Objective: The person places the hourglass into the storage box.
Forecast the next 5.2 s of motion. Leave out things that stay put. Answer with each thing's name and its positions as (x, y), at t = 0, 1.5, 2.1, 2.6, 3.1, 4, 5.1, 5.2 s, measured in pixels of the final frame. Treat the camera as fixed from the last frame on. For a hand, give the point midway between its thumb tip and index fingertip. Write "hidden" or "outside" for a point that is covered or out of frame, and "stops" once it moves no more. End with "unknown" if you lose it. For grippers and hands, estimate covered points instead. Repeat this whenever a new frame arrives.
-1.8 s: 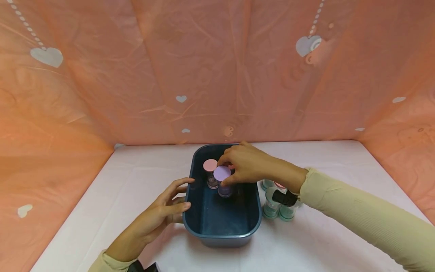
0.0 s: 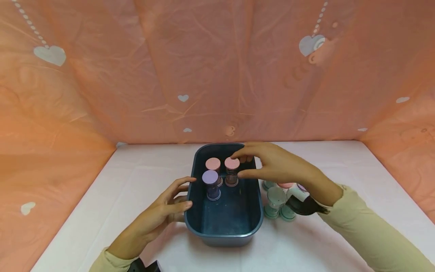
purple hourglass: (300, 193) (300, 193) (300, 193) (303, 188) (304, 188) (305, 171) (307, 163) (307, 162)
right hand: (232, 169) (297, 169) (293, 178) (297, 188) (299, 187) (303, 164) (306, 155) (307, 154)

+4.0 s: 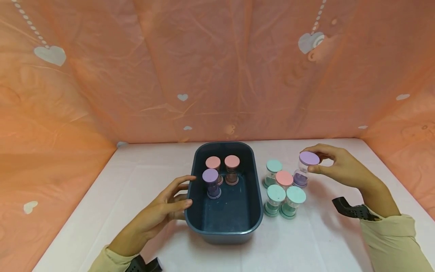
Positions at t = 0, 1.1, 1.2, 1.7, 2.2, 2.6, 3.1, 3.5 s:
purple hourglass: (304, 169) (306, 161) (307, 160) (297, 164) (283, 160) (265, 157) (241, 160) hidden
right hand: (303, 162) (305, 153) (307, 152) (297, 153) (280, 153) (260, 151) (234, 154) unknown

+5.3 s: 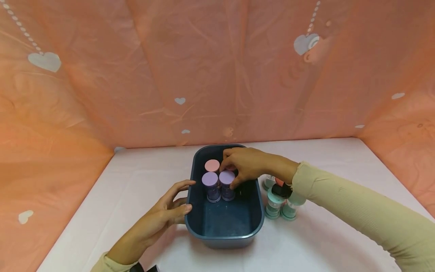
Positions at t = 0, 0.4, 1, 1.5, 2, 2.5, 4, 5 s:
mint green hourglass: (292, 206) (292, 206) (292, 206) (292, 206) (292, 206) (292, 205) (295, 207) (305, 192)
right hand: (223, 182) (226, 178) (255, 164) (281, 188) (294, 198) (294, 200) (294, 205) (305, 188)

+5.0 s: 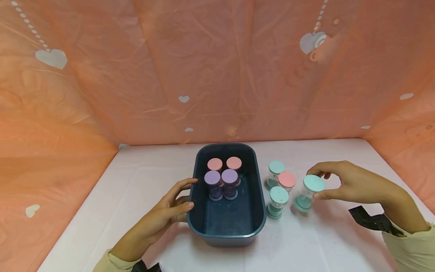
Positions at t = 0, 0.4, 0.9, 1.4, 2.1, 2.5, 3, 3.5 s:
mint green hourglass: (309, 193) (316, 176) (322, 167) (319, 162) (305, 163) (295, 168) (284, 167) (262, 168)
right hand: (308, 189) (317, 172) (324, 161) (321, 153) (306, 156) (293, 161) (282, 159) (257, 162)

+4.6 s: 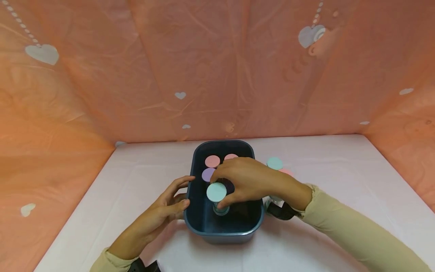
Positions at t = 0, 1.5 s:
right hand: (213, 199) (205, 194)

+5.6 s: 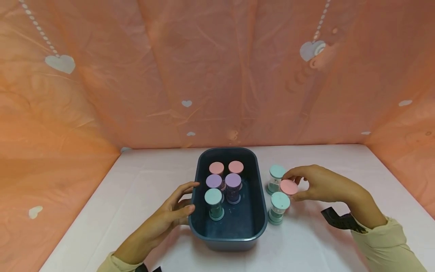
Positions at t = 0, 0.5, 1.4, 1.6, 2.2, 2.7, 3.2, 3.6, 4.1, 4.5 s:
pink hourglass: (287, 193) (287, 194) (295, 184) (297, 180) (299, 175) (300, 175) (297, 177) (290, 180) (285, 179) (282, 173)
right hand: (284, 192) (284, 192) (292, 179) (294, 175) (298, 168) (298, 167) (296, 168) (289, 174) (284, 172) (280, 166)

